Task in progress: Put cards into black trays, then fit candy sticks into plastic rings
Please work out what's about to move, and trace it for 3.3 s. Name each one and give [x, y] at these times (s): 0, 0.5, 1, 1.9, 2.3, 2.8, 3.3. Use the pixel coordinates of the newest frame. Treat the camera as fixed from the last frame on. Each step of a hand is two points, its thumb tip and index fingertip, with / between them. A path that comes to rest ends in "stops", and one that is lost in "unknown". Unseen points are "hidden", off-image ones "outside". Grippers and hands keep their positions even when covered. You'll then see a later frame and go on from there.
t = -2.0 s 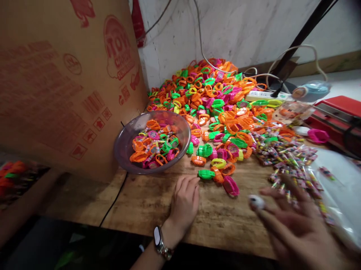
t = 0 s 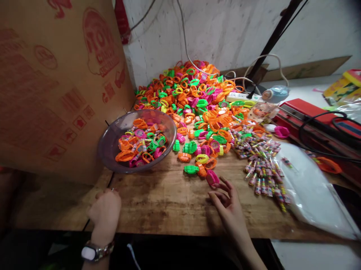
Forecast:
white earbud: [141, 190] [107, 189] stops
green plastic ring: [191, 170] [191, 170] [190, 181] [188, 181] [190, 182] [192, 186] [192, 188]
left hand: [113, 190]/[111, 198] [193, 172]/[191, 165] [197, 188]/[187, 176] [193, 182]/[185, 172] [195, 183]/[186, 175] [200, 188]/[190, 180] [201, 190]/[192, 182]
right hand: [212, 191]/[221, 179] [245, 179]/[242, 167] [256, 178]/[252, 176] [205, 188]/[203, 179] [205, 191]/[202, 179] [202, 194]/[203, 185] [204, 193]/[203, 188]

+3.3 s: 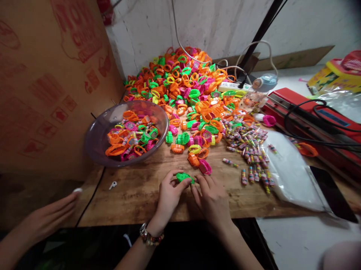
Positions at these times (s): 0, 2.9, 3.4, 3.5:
green plastic ring: [184, 178] [142, 132] stops
wrapped candy stick: [229, 162] [227, 157] [212, 157] [208, 158]
left hand: [193, 179]/[184, 173] [191, 160]/[184, 153] [200, 166]/[199, 151] [196, 166]/[198, 155]
right hand: [195, 182]/[194, 178] [230, 160]/[225, 159] [216, 162]/[210, 155] [211, 164]/[205, 155]

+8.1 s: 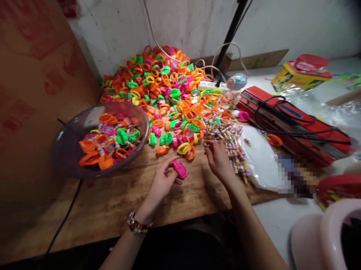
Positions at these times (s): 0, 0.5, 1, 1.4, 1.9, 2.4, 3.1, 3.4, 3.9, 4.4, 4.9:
pink plastic ring: [179, 170] [162, 173] [157, 175] [159, 178] [94, 148] stops
orange plastic ring: [162, 151] [162, 151] [162, 151] [162, 151] [162, 151] [157, 173] [156, 179] [164, 181] [171, 183] [173, 185] [168, 191]
wrapped candy stick: [206, 146] [174, 176] [167, 179] [166, 183] hidden hidden hidden hidden hidden hidden hidden
wrapped candy stick: hidden hidden hidden hidden hidden [188, 166] [227, 229] [244, 221] [182, 187] [185, 181] hidden
left hand: [180, 169]/[179, 157] [161, 171]/[155, 165] [159, 179]/[151, 170] [163, 182]/[157, 173] [157, 155]/[158, 148] [163, 175]/[157, 169] [160, 185]/[154, 173] [170, 188]/[164, 171] [174, 187]/[167, 172] [179, 190]/[174, 172] [174, 194]/[173, 177]
right hand: [205, 148]/[203, 144] [176, 181]/[172, 171] [164, 188]/[164, 175] [163, 184]/[171, 190] [221, 169]/[223, 168] [188, 168]/[185, 165] [228, 239]/[222, 222] [246, 234]/[242, 222] [182, 189]/[180, 176] [184, 186]/[180, 176] [180, 189]/[177, 184]

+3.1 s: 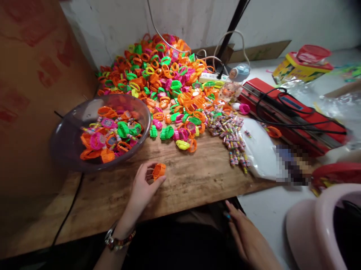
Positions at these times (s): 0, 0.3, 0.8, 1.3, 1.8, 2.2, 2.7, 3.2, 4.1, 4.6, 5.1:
orange plastic ring: [159, 171] [167, 172] [176, 173] [177, 175] [173, 182] [167, 184] [165, 185] [162, 179] [159, 181] [158, 186] [130, 144]
wrapped candy stick: [227, 215] [245, 207] [187, 176] [190, 170] hidden hidden hidden hidden hidden hidden [141, 137]
left hand: [164, 176]/[157, 164] [174, 178]/[167, 163] [179, 176]/[170, 163] [184, 180]/[178, 163] [179, 184]/[177, 168] [173, 187]/[175, 179] [172, 188]/[176, 189] [173, 180]/[175, 183] [166, 182]/[170, 181] [166, 187]/[170, 186] [131, 141]/[115, 130]
right hand: [229, 224]/[222, 209] [247, 218]/[243, 208] [188, 178]/[184, 166] [189, 175]/[185, 166] [184, 179]/[181, 174] [176, 181]/[175, 178] [176, 181]/[175, 184] [172, 175]/[174, 178] [168, 176]/[168, 178] [166, 185]/[168, 188] [232, 155]/[228, 151]

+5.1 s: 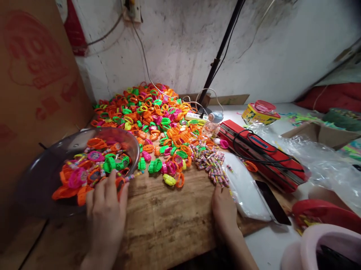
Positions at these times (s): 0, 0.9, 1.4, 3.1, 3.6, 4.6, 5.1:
yellow plastic ring: [169, 180] [169, 192] [164, 201] [67, 185] stops
pink plastic ring: [164, 170] [164, 170] [164, 170] [155, 201] [116, 215] [96, 214] [9, 172]
wrapped candy stick: hidden hidden hidden hidden [152, 203] [128, 205] hidden
left hand: [120, 182]/[106, 169] [175, 194]/[169, 177] [174, 204]/[170, 186] [165, 203]/[163, 201] [128, 219]/[143, 206] [104, 213]/[107, 212] [151, 173]/[154, 173]
right hand: [222, 193]/[218, 188] [204, 197]/[199, 198] [178, 202]/[173, 193] unknown

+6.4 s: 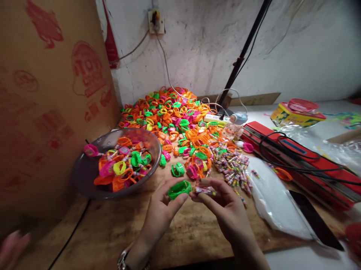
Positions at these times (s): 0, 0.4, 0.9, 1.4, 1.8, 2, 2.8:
green plastic ring: [179, 190] [174, 190] [175, 194] [175, 197] [179, 199] [178, 199] [174, 197]
wrapped candy stick: [205, 191] [192, 190] [189, 191] hidden hidden hidden hidden
left hand: [187, 194]/[186, 181] [182, 194]/[184, 193] [184, 195]/[184, 196] [185, 197]/[185, 199] [187, 200]/[188, 200] [186, 200]/[186, 200] [182, 198]/[182, 199]
right hand: [198, 194]/[200, 184] [196, 194]/[189, 186] [188, 198]/[186, 181] [189, 198]/[185, 183] [191, 200]/[188, 188] [190, 200]/[188, 190] [188, 198]/[183, 187]

